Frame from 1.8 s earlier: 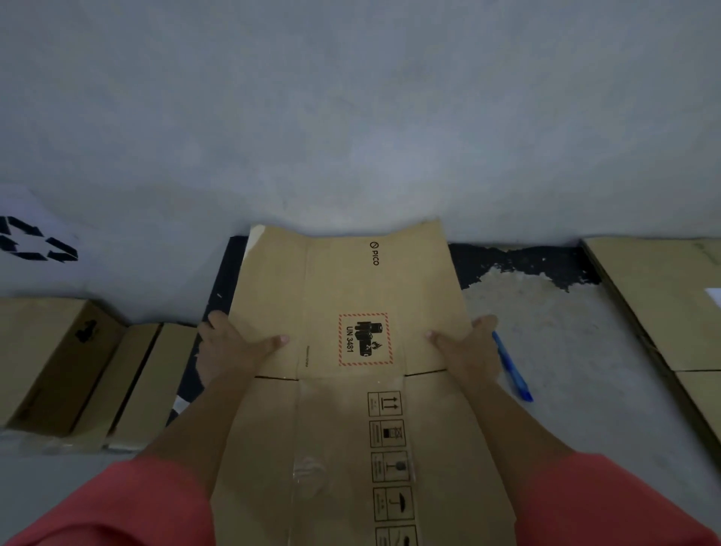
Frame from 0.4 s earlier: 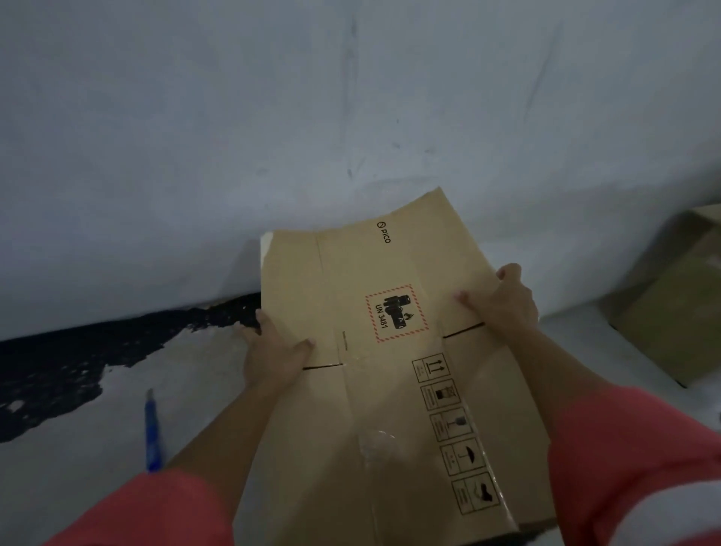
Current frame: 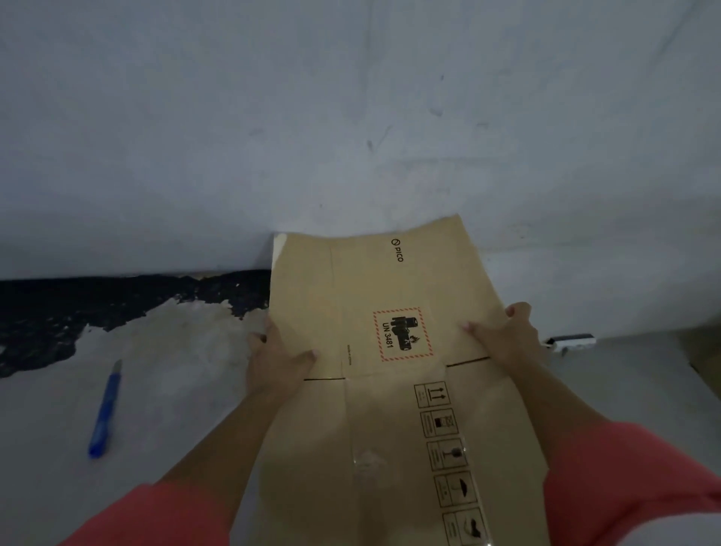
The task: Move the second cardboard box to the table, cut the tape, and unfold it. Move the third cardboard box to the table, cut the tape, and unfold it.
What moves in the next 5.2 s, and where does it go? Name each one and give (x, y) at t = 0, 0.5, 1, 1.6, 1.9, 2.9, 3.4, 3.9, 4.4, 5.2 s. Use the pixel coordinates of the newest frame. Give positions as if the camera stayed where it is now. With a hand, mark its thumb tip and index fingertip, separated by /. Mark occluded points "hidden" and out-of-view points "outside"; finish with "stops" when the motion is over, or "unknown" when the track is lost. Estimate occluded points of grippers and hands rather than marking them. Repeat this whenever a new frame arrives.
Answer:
flattened cardboard box: (394, 369) (397, 374) (400, 375) (252, 400) stops
left hand: (314, 347)/(263, 311) (324, 360)/(270, 335) (322, 359)/(269, 334) (23, 422)/outside outside outside outside outside outside outside
right hand: (465, 321)/(505, 317) (463, 337)/(496, 335) (467, 336)/(492, 330) (224, 343)/(254, 317) outside outside outside outside outside outside

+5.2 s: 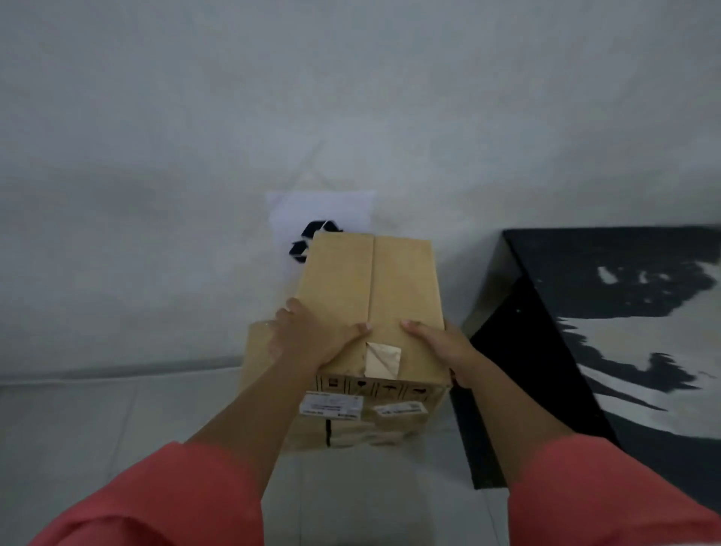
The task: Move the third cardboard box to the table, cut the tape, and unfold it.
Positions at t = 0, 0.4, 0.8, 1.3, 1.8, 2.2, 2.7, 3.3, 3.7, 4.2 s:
taped cardboard box with white labels: (370, 321) (568, 269) outside outside outside outside outside outside outside outside
left hand: (372, 324)/(294, 305) (612, 280)/(469, 230) outside outside outside outside outside outside outside/(702, 350) (706, 340)/(648, 346)
right hand: (400, 321)/(418, 319) (664, 275)/(641, 273) outside outside outside outside outside outside outside outside

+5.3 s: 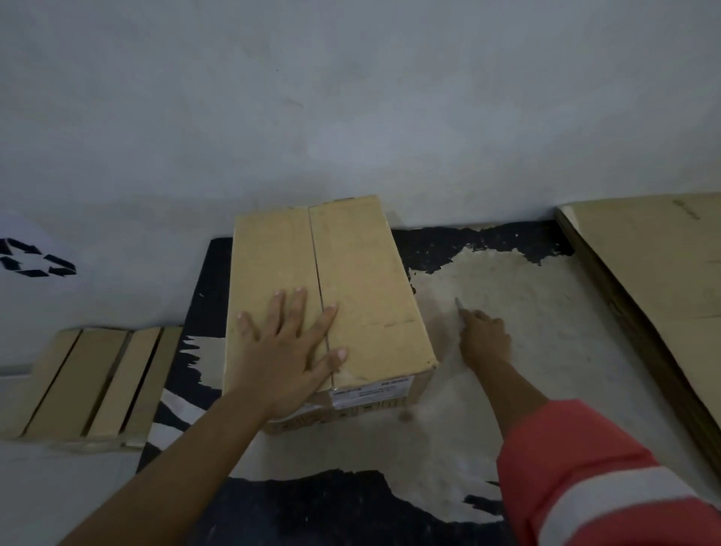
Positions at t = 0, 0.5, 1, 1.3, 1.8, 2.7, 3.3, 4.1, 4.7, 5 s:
taped cardboard box with white labels: (324, 310) (324, 310) (325, 317) (322, 318) (323, 320) (322, 322) (313, 321) (319, 327) (302, 321) (328, 311)
blue utility knife: (471, 324) (479, 302) (372, 470) (343, 471) (352, 473) (441, 437) (420, 276) (396, 404) (448, 317) (464, 328)
left hand: (339, 353)/(332, 298) (295, 407)/(324, 300) (294, 399)/(332, 312) (296, 398)/(333, 310) (293, 399)/(344, 318) (292, 403)/(347, 318) (241, 362)/(281, 326) (283, 365)/(283, 262) (395, 368)/(368, 350) (369, 386)/(378, 320)
right hand: (473, 326)/(465, 309) (474, 292)/(467, 273) (351, 426)/(339, 405) (327, 421)/(321, 397) (343, 402)/(350, 398) (420, 377)/(428, 385) (393, 274)/(423, 243) (359, 402)/(379, 413) (411, 308)/(425, 274) (411, 322)/(438, 296)

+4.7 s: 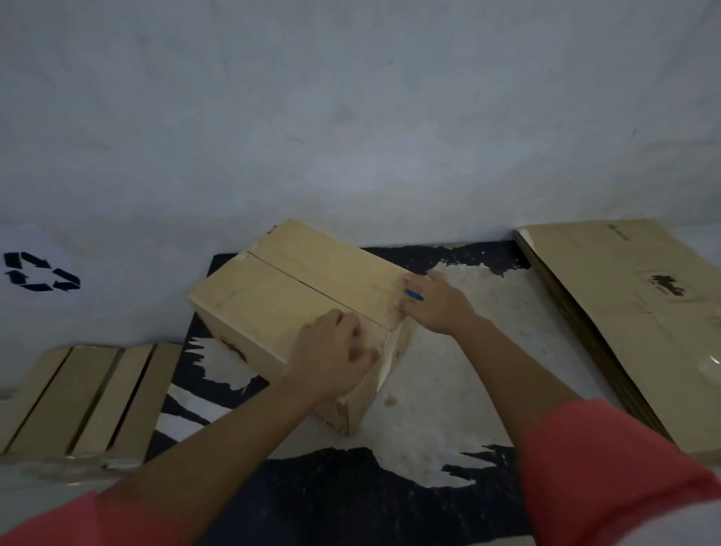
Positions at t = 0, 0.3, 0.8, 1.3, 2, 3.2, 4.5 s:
taped cardboard box with white labels: (302, 315) (324, 307) (334, 306) (331, 306) (330, 307) (333, 308) (324, 298)
blue utility knife: (421, 298) (431, 304) (422, 368) (397, 372) (397, 369) (460, 357) (309, 227)
left hand: (381, 342)/(359, 331) (360, 363)/(366, 310) (332, 363)/(361, 308) (328, 363)/(359, 309) (323, 362)/(358, 310) (327, 367)/(359, 310) (315, 276)/(292, 232)
right hand: (393, 301)/(404, 275) (394, 310)/(415, 292) (382, 352)/(392, 355) (363, 361)/(369, 366) (361, 352)/(366, 352) (424, 339)/(428, 341) (310, 222)/(307, 231)

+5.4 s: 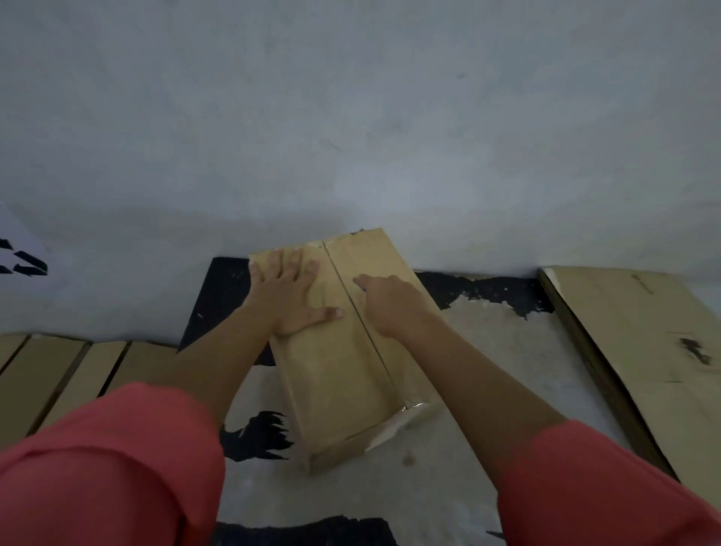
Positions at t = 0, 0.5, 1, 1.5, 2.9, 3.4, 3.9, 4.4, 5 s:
taped cardboard box with white labels: (351, 343) (350, 343) (354, 345) (361, 346) (352, 339) (352, 345) (355, 351) (352, 358) (352, 357)
blue utility knife: (375, 295) (358, 289) (372, 325) (432, 425) hidden hidden hidden hidden hidden
left hand: (341, 309)/(316, 254) (340, 310)/(316, 255) (339, 308)/(312, 267) (373, 336)/(325, 292) (365, 357)/(353, 311) (383, 303)/(346, 300) (372, 267)/(356, 289) (363, 299)/(339, 296) (342, 297)/(327, 298)
right hand: (373, 289)/(357, 272) (351, 282)/(345, 275) (372, 319)/(367, 314) (435, 430)/(421, 381) (356, 315)/(395, 267) (359, 304)/(391, 259) (359, 283)/(389, 259) (362, 291)/(388, 278) (367, 277)/(388, 272)

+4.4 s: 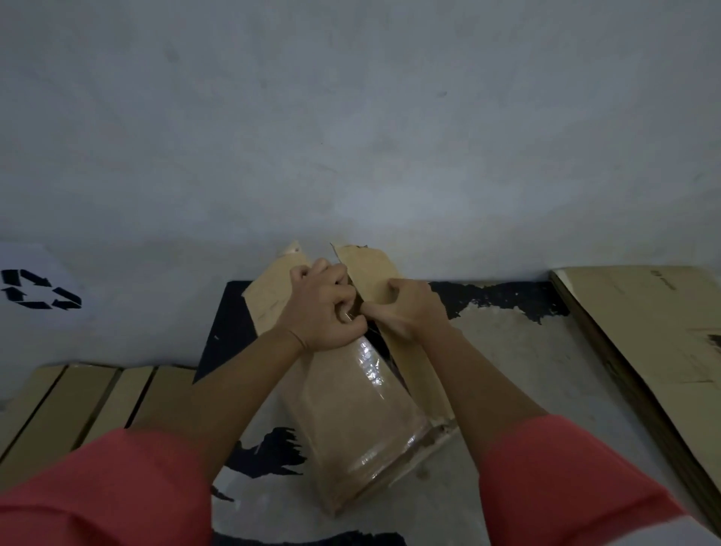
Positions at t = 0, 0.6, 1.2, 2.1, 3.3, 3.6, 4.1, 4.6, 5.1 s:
taped cardboard box with white labels: (355, 371) (354, 371) (378, 369) (361, 376) (365, 389) (360, 394) (367, 381) (433, 371) (422, 380)
left hand: (361, 313)/(337, 312) (338, 313)/(324, 315) (251, 309)/(264, 258) (301, 323)/(285, 286) (297, 321)/(285, 259) (379, 321)/(342, 286) (484, 379)/(475, 368) (377, 343)/(395, 329) (419, 393)/(392, 331)
right hand: (361, 306)/(388, 291) (366, 292)/(388, 285) (459, 251)/(458, 266) (410, 330)/(459, 305) (436, 436)/(470, 363) (462, 385)/(466, 362) (582, 405)/(515, 399) (521, 346)/(497, 355) (510, 357)/(478, 365)

